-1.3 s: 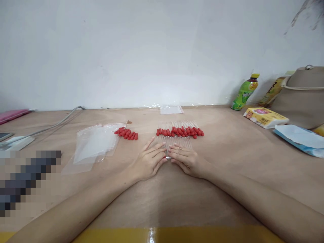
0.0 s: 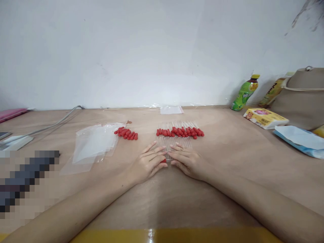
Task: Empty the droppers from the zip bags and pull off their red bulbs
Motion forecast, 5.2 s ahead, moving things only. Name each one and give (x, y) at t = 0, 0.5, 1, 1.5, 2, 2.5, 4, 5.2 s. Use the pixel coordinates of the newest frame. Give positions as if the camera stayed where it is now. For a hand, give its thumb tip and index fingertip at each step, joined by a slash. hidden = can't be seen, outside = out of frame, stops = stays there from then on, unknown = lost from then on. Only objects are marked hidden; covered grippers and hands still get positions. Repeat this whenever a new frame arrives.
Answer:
clear dropper tube: (169, 161) (170, 160) (170, 163) (170, 164) (174, 138) (160, 140) hidden hidden
red dropper bulb: (157, 134) (157, 134) (157, 134) (157, 134) (157, 134) (157, 134) (158, 133) (154, 151)
left hand: (166, 164)/(167, 160) (166, 161)/(170, 159) (165, 164)/(166, 163) (161, 163)/(162, 165) (132, 132)/(138, 126) (133, 135)/(137, 136) (161, 138)/(160, 134) (146, 155)/(151, 151)
right hand: (173, 164)/(168, 157) (173, 163)/(168, 160) (178, 164)/(170, 161) (186, 164)/(174, 159) (184, 146)/(177, 140) (163, 143)/(163, 146) (181, 160)/(178, 155) (171, 153)/(167, 140)

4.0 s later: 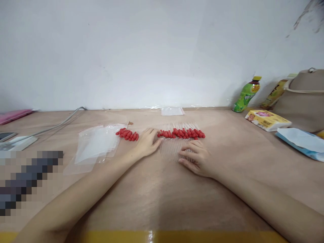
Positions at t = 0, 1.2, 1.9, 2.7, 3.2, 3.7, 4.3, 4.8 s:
red dropper bulb: (158, 135) (155, 153) (158, 159) (160, 162) (152, 157) (142, 144) (152, 131) (134, 122)
clear dropper tube: hidden (168, 152) (166, 159) (165, 162) (166, 153) (159, 149) hidden hidden
left hand: (161, 139)/(161, 135) (147, 156)/(152, 153) (161, 161)/(160, 159) (159, 162)/(163, 162) (152, 156)/(151, 160) (156, 142)/(144, 145) (159, 139)/(152, 136) (135, 124)/(136, 127)
right hand: (181, 161)/(179, 156) (172, 155)/(168, 142) (168, 161)/(163, 151) (171, 165)/(165, 159) (176, 156)/(169, 152) (167, 163)/(162, 152) (174, 157)/(171, 152) (173, 160)/(171, 157)

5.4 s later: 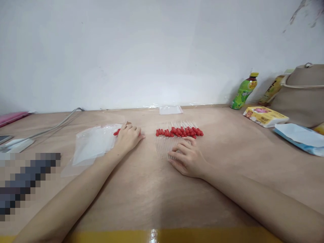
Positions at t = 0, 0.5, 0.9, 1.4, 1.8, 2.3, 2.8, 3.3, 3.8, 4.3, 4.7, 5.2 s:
red dropper bulb: (157, 133) (157, 133) (153, 128) (157, 154) (160, 158) (161, 161) (159, 163) (146, 155) (111, 124) (115, 132) hidden hidden
clear dropper tube: hidden hidden (157, 121) (170, 154) (166, 158) (166, 161) (165, 163) (169, 146) (165, 143) (155, 141) hidden hidden
left hand: (145, 136)/(138, 135) (159, 134)/(153, 135) (153, 130)/(150, 132) (153, 158)/(155, 155) (161, 161)/(165, 156) (161, 163)/(164, 160) (159, 165)/(163, 162) (148, 155)/(153, 153) (112, 126)/(111, 121) (114, 128)/(114, 130) (119, 126)/(117, 124) (152, 152)/(153, 146)
right hand: (172, 159)/(170, 156) (172, 159)/(171, 157) (172, 159)/(170, 157) (172, 155)/(169, 149) (168, 159)/(165, 155) (169, 164)/(163, 159) (171, 165)/(164, 160) (177, 154)/(170, 150) (175, 150)/(170, 147) (157, 148)/(157, 150) (147, 156)/(154, 154) (166, 133)/(168, 135)

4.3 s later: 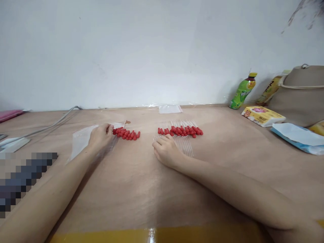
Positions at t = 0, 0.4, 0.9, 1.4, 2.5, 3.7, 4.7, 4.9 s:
red dropper bulb: hidden hidden hidden hidden hidden (192, 135) (202, 141) (204, 140)
clear dropper tube: hidden hidden hidden hidden (164, 158) (147, 138) (154, 142) hidden
left hand: (113, 127)/(113, 130) (118, 125)/(115, 123) (151, 151)/(153, 145) (152, 152)/(154, 147) (158, 159)/(161, 157) (142, 143)/(144, 142) (158, 158)/(158, 144) (155, 155)/(158, 145)
right hand: (157, 147)/(156, 149) (147, 156)/(154, 153) (165, 132)/(167, 134) (167, 129)/(171, 135) (169, 160)/(165, 155) (194, 138)/(191, 135) (202, 135)/(207, 137) (201, 133)/(204, 133)

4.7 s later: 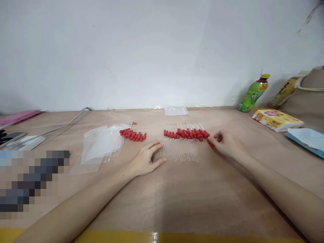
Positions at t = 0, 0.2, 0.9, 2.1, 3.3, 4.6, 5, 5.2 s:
red dropper bulb: hidden hidden (206, 134) (177, 161) hidden (210, 141) (210, 142) (211, 144)
clear dropper tube: hidden hidden hidden (172, 160) (174, 165) (154, 140) (158, 146) hidden
left hand: (165, 160)/(164, 146) (162, 157)/(164, 147) (159, 154)/(162, 143) (169, 162)/(173, 158) (168, 166)/(174, 164) (152, 147)/(157, 146) (159, 153)/(160, 149) (159, 155)/(160, 149)
right hand: (210, 138)/(215, 140) (209, 136)/(212, 136) (199, 131)/(198, 132) (177, 162)/(172, 157) (190, 167)/(179, 162) (212, 142)/(211, 141) (210, 140)/(211, 140) (209, 135)/(209, 134)

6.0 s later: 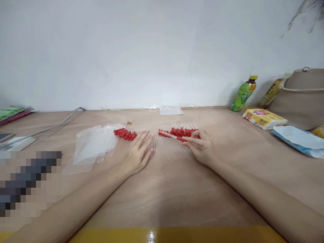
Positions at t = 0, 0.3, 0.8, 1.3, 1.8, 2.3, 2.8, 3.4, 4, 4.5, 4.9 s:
red dropper bulb: (181, 139) (173, 152) (171, 156) (171, 159) (173, 159) (194, 137) (210, 137) (208, 139) stops
clear dropper tube: (169, 135) (164, 152) (167, 156) (167, 158) (168, 159) (152, 141) (147, 139) (149, 146) (150, 149) (150, 149) hidden
clear dropper with red bulb: hidden hidden hidden hidden hidden hidden hidden (198, 130) (198, 131) (200, 122) (169, 150)
left hand: (152, 150)/(155, 136) (159, 155)/(165, 148) (163, 159)/(165, 154) (163, 160)/(165, 157) (163, 160)/(165, 157) (148, 147)/(150, 144) (141, 144)/(146, 137) (147, 144)/(149, 142) (148, 143)/(150, 142) (148, 143)/(150, 140) (154, 150)/(158, 141)
right hand: (186, 141)/(184, 138) (178, 151)/(174, 150) (169, 159)/(168, 152) (172, 159)/(169, 157) (176, 161)/(171, 157) (196, 141)/(193, 136) (209, 137)/(210, 138) (207, 134)/(207, 138) (201, 131)/(203, 134) (204, 127)/(204, 129) (181, 152)/(179, 151)

